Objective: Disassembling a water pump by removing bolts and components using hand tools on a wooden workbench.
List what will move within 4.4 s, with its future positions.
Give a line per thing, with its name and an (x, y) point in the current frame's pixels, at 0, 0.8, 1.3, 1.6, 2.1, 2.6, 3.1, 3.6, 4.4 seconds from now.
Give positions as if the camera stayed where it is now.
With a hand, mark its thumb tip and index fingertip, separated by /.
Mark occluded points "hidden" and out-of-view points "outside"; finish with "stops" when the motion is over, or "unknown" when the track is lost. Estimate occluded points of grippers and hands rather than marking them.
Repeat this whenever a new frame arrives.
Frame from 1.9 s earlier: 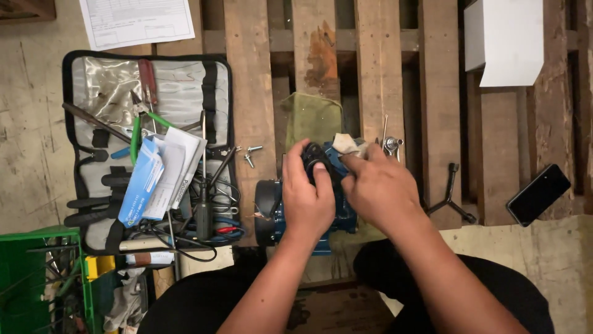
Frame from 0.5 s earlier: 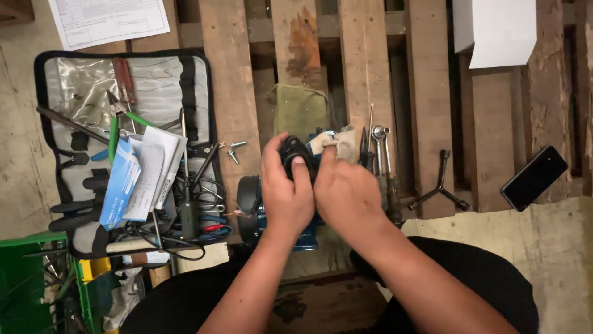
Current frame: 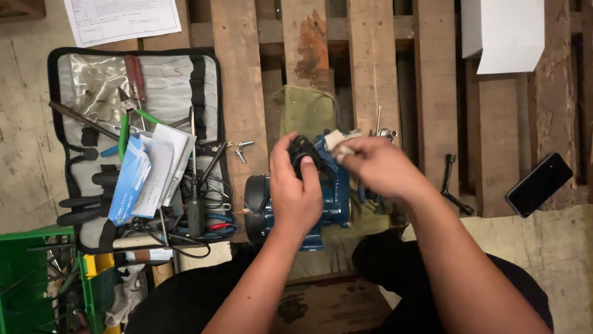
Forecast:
off-white cloth rag: (339, 142) (339, 139) (335, 139) (341, 141) (335, 144) (342, 151) (352, 144) (346, 151) (349, 147)
right hand: (341, 154)/(335, 147) (333, 168)/(341, 156) (333, 177)/(339, 153) (340, 159)/(339, 150) (334, 157)/(339, 145) (338, 168)/(337, 155) (349, 151)/(348, 138) (331, 175)/(337, 158) (344, 161)/(344, 149)

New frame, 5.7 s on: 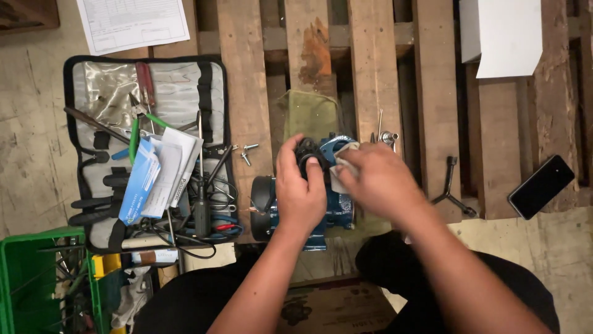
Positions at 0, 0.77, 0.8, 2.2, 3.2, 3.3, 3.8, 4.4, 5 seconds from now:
off-white cloth rag: (344, 165) (347, 158) (347, 157) (347, 150) (343, 151) (343, 148) (351, 141) (347, 145) (411, 160)
right hand: (339, 169)/(338, 159) (347, 175)/(335, 155) (348, 174)/(336, 155) (343, 174)/(342, 155) (332, 167)/(339, 162) (330, 164)/(340, 160) (353, 160)/(344, 147) (349, 168)/(339, 152) (415, 167)/(400, 150)

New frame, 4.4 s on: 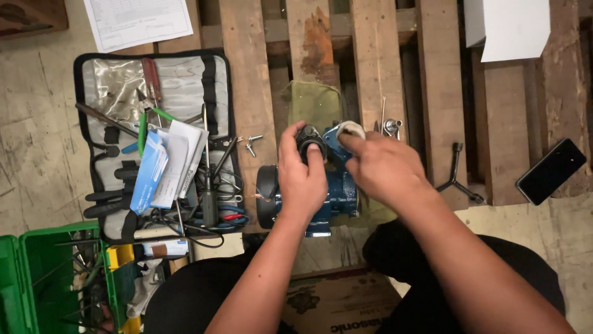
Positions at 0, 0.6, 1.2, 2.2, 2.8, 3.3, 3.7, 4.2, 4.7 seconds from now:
off-white cloth rag: (350, 133) (413, 143) (486, 134) (471, 123) (445, 118) (449, 123) stops
black oval pump flange with gasket: (310, 144) (309, 144) (317, 137) (317, 137) (319, 135) (341, 148) (357, 141) (352, 136) (347, 135)
left hand: (311, 145)/(300, 122) (308, 147)/(299, 124) (314, 137)/(311, 117) (307, 136)/(305, 111) (309, 136)/(312, 110) (338, 148)/(334, 119) (339, 156)/(338, 121) (331, 135)/(333, 115) (325, 135)/(325, 114)
right hand: (353, 156)/(343, 140) (418, 151)/(403, 134) (483, 149)/(477, 125) (484, 141)/(479, 126) (448, 128)/(444, 120) (359, 201)/(363, 138) (380, 156)/(375, 128) (375, 139)/(361, 120) (370, 135)/(355, 116)

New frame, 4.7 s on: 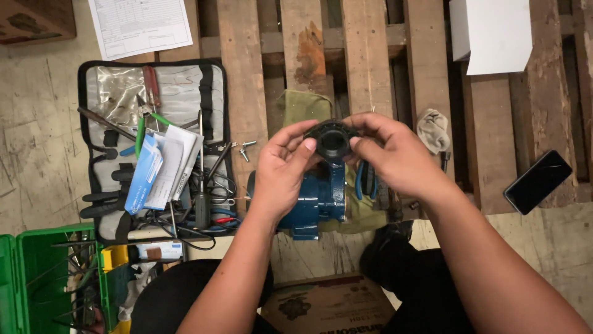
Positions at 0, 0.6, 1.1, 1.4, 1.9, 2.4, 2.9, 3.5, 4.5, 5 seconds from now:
left hand: (312, 140)/(313, 121) (320, 146)/(316, 118) (325, 147)/(320, 121) (329, 149)/(324, 126) (319, 144)/(323, 126) (323, 144)/(325, 124) (321, 145)/(322, 126) (318, 145)/(327, 125) (314, 153)/(322, 128) (320, 160)/(321, 132)
right hand: (354, 141)/(340, 123) (357, 151)/(349, 133) (351, 145)/(350, 119) (344, 148)/(345, 125) (348, 147)/(345, 125) (352, 145)/(350, 123) (348, 149)/(343, 138) (352, 145)/(354, 119) (342, 156)/(344, 122) (343, 161)/(342, 127)

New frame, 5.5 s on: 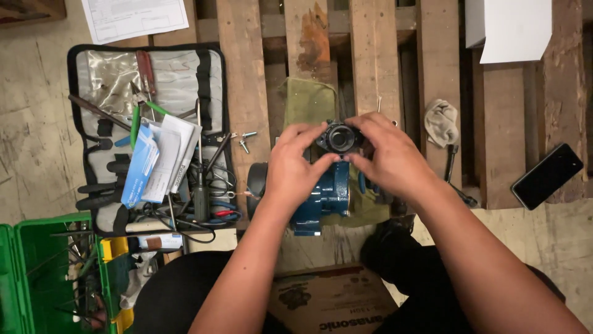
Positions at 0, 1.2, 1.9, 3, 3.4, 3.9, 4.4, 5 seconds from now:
silver hex bolt: (249, 135) (249, 135) (249, 135) (249, 135) (249, 135) (249, 135) (245, 109) (369, 160)
left hand: (336, 157)/(325, 125) (322, 151)/(324, 125) (323, 152)/(323, 124) (322, 152)/(324, 123) (255, 118)/(256, 96) (248, 144)/(247, 131) (243, 121)/(246, 106) (344, 175)/(355, 147)
right hand: (352, 159)/(347, 122) (362, 151)/(356, 130) (364, 152)/(359, 129) (361, 154)/(360, 131) (375, 151)/(366, 121) (385, 140)/(382, 115) (394, 122)/(392, 107) (381, 173)/(367, 135)

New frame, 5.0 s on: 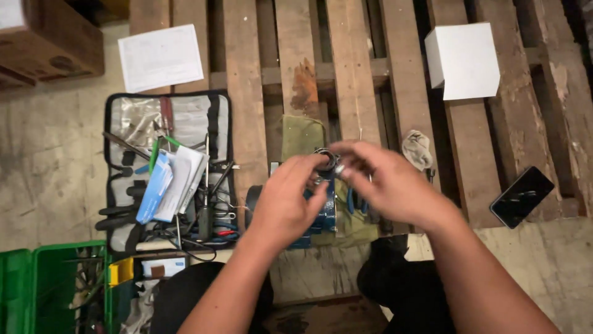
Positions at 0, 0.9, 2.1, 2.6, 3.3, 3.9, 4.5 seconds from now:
silver hex bolt: (339, 170) (347, 160) (342, 162) stops
left hand: (322, 184)/(329, 161) (324, 179)/(315, 150) (324, 181)/(320, 148) (324, 181)/(319, 148) (324, 180)/(320, 148) (321, 181)/(317, 147) (307, 162)/(311, 140)
right hand: (349, 179)/(337, 151) (348, 166)/(342, 152) (343, 169)/(340, 154) (343, 170)/(341, 155) (345, 167)/(345, 160) stops

